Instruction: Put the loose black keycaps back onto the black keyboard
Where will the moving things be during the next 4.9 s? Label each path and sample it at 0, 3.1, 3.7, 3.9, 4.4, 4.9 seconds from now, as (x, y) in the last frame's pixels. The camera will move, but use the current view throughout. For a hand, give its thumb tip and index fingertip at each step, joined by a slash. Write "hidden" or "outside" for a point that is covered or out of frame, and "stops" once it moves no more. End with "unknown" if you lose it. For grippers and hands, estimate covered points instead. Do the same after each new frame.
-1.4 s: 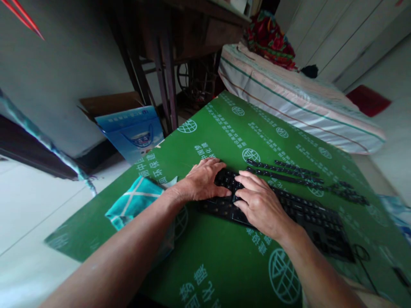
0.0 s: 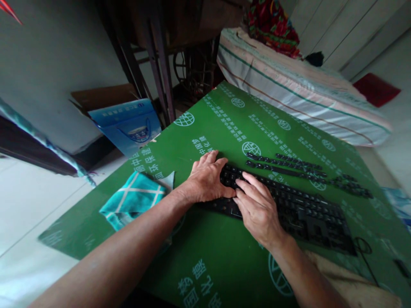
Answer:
right hand: (240, 199)/(232, 195) (235, 202)/(234, 196) (236, 199)/(235, 191) (233, 200)/(232, 194) (281, 159)/(277, 157) (275, 154)/(273, 154)

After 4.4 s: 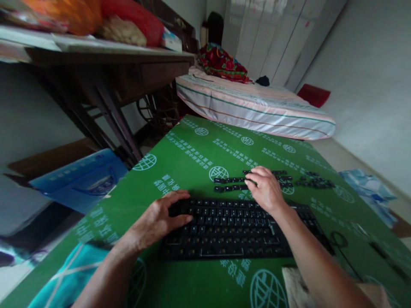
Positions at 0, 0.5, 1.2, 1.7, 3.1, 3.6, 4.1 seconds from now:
small black keycap: (245, 172) (245, 172) (239, 172) (215, 231) hidden hidden hidden
left hand: (191, 216)/(191, 197) (190, 216)/(191, 199) (191, 218)/(193, 200) (192, 221)/(194, 201) (212, 235)/(201, 199) (211, 235)/(202, 199) (207, 221)/(202, 200)
right hand: (246, 180)/(243, 179) (246, 173)/(244, 174) (238, 175)/(238, 175) (217, 231)/(217, 231) (215, 245)/(209, 234) (213, 250)/(208, 238) (216, 248)/(211, 238)

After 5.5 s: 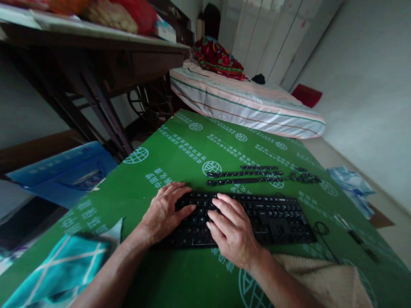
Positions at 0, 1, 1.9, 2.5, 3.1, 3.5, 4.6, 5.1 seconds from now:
small black keycap: (243, 168) (242, 166) (241, 166) (220, 211) (211, 224) (211, 224) hidden hidden
left hand: (193, 205)/(191, 191) (193, 204)/(190, 192) (193, 205)/(191, 193) (194, 208)/(192, 193) (195, 209)/(193, 193) (196, 210)/(193, 192) (212, 222)/(201, 193) (212, 224)/(201, 194)
right hand: (212, 223)/(207, 215) (244, 168)/(242, 168) (241, 168)/(242, 169) (221, 212)/(220, 214) (214, 226)/(214, 228) (214, 225)/(214, 228) (213, 224)/(212, 229) (218, 231)/(211, 223)

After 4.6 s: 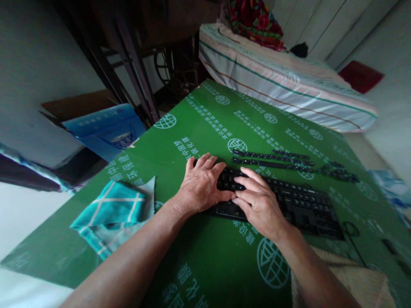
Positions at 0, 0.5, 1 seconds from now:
left hand: (234, 195)/(224, 166) (233, 196)/(224, 166) (223, 170)/(218, 162)
right hand: (236, 196)/(234, 200) (240, 203)/(234, 195) (238, 205)/(233, 198)

